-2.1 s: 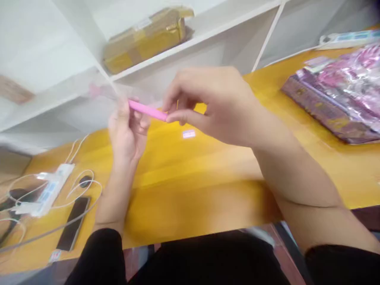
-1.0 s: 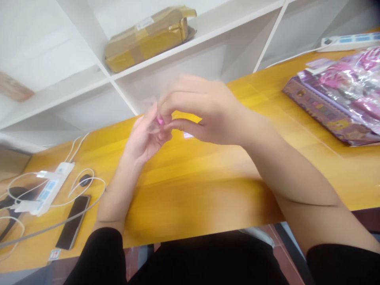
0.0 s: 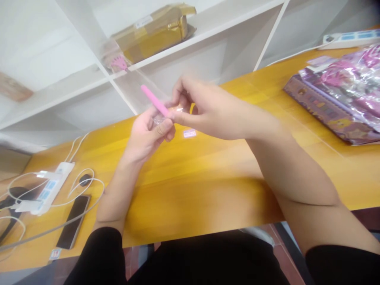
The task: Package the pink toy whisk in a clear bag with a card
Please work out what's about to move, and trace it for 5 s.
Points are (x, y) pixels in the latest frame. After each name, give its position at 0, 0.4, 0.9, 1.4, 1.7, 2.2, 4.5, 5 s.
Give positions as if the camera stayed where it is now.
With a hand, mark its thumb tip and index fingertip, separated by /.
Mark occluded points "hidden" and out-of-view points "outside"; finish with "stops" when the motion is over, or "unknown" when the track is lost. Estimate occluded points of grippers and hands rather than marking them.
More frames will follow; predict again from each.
pink toy whisk: (143, 88) (131, 86) (136, 87) (128, 83) (142, 126) (164, 146) (166, 139) (193, 110)
clear plastic bag: (135, 82) (118, 76) (126, 75) (113, 68) (135, 119) (161, 141) (152, 131) (193, 101)
left hand: (178, 119)/(175, 110) (173, 117)/(173, 105) (158, 125)/(164, 120) (181, 136)/(178, 119) (128, 91)/(134, 99) (161, 117)/(156, 115) (81, 110)/(108, 133) (243, 218)/(230, 218)
right hand: (168, 116)/(178, 110) (159, 115)/(173, 136) (159, 117)/(190, 140) (161, 135)/(178, 150) (175, 161)/(186, 160) (184, 168)/(181, 164) (187, 155)/(188, 155) (184, 145)/(186, 143)

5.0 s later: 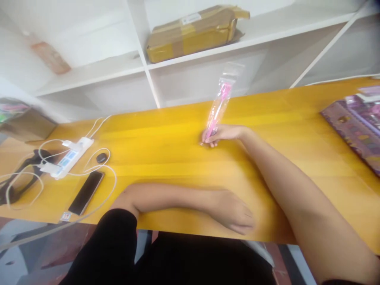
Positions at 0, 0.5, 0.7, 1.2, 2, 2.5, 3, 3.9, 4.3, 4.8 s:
pink toy whisk: (218, 112) (238, 108) (280, 103) (187, 144) (188, 156) (188, 159) (185, 162) (193, 162) (195, 165) (196, 168)
clear plastic bag: (221, 103) (244, 98) (290, 94) (186, 141) (187, 145) (188, 148) (184, 150) (194, 151) (195, 154) (197, 155)
small purple printed card: (209, 133) (209, 133) (209, 133) (209, 133) (207, 133) (207, 136) (190, 128) (202, 101) (201, 98) (200, 98)
left hand: (248, 227)/(234, 224) (243, 211)/(230, 207) (238, 182)/(229, 185) (179, 105)/(180, 107) (181, 99)/(175, 112) (181, 95)/(182, 120) (174, 93)/(179, 125) (179, 108)/(199, 117) (177, 106)/(193, 122) (177, 108)/(195, 123)
right hand: (202, 144)/(202, 143) (211, 133)/(214, 135) (237, 132)/(237, 134) (191, 172)/(192, 168) (210, 137)/(207, 131) (206, 141)/(207, 135) (199, 126)/(212, 120) (210, 107)/(224, 90) (216, 105)/(221, 99) (212, 109)/(218, 101)

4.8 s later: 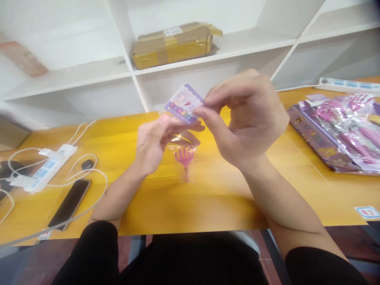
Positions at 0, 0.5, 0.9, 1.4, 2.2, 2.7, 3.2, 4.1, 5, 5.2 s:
pink toy whisk: (186, 166) (185, 167) (184, 169) (184, 168) (179, 169) (187, 165) (189, 162) (186, 157) outside outside
clear plastic bag: (186, 155) (187, 152) (184, 156) (183, 157) (178, 160) (186, 157) (188, 155) (185, 149) outside outside
small purple printed card: (185, 104) (183, 122) (182, 134) (179, 134) (174, 147) (182, 141) (185, 135) (185, 126) outside outside
left hand: (166, 112)/(184, 125) (164, 109)/(178, 124) (169, 114)/(173, 132) (154, 109)/(171, 125) (158, 113)/(185, 124) (156, 111)/(186, 124) (189, 123)/(193, 122) (186, 128)/(193, 137) (191, 140)/(194, 144) (194, 142)/(196, 146)
right hand: (197, 113)/(201, 106) (199, 113)/(188, 120) (200, 120)/(183, 126) (190, 129)/(179, 123) (184, 149)/(170, 144) (195, 127)/(182, 120) (205, 132)/(194, 138) (179, 174)/(181, 175) outside outside

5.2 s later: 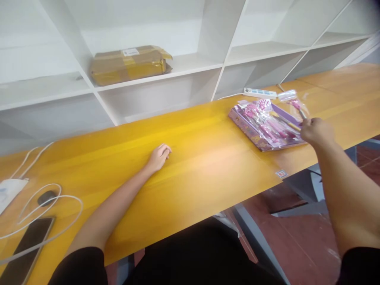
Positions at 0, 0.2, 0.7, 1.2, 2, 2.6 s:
pink toy whisk: (300, 112) (282, 111) (261, 109) hidden hidden hidden
clear plastic bag: (297, 108) (279, 107) (259, 107) hidden hidden hidden
small purple printed card: (287, 96) (272, 96) (254, 97) hidden hidden hidden
black smartphone: (25, 252) (25, 252) (25, 252) (25, 252) (25, 252) (78, 228)
left hand: (168, 150)/(170, 153) (167, 152)/(170, 155) (166, 154)/(169, 157) (167, 159)/(170, 162) (111, 220)/(116, 220) (91, 236)/(69, 234)
right hand: (299, 115)/(305, 127) (288, 113)/(297, 125) unknown

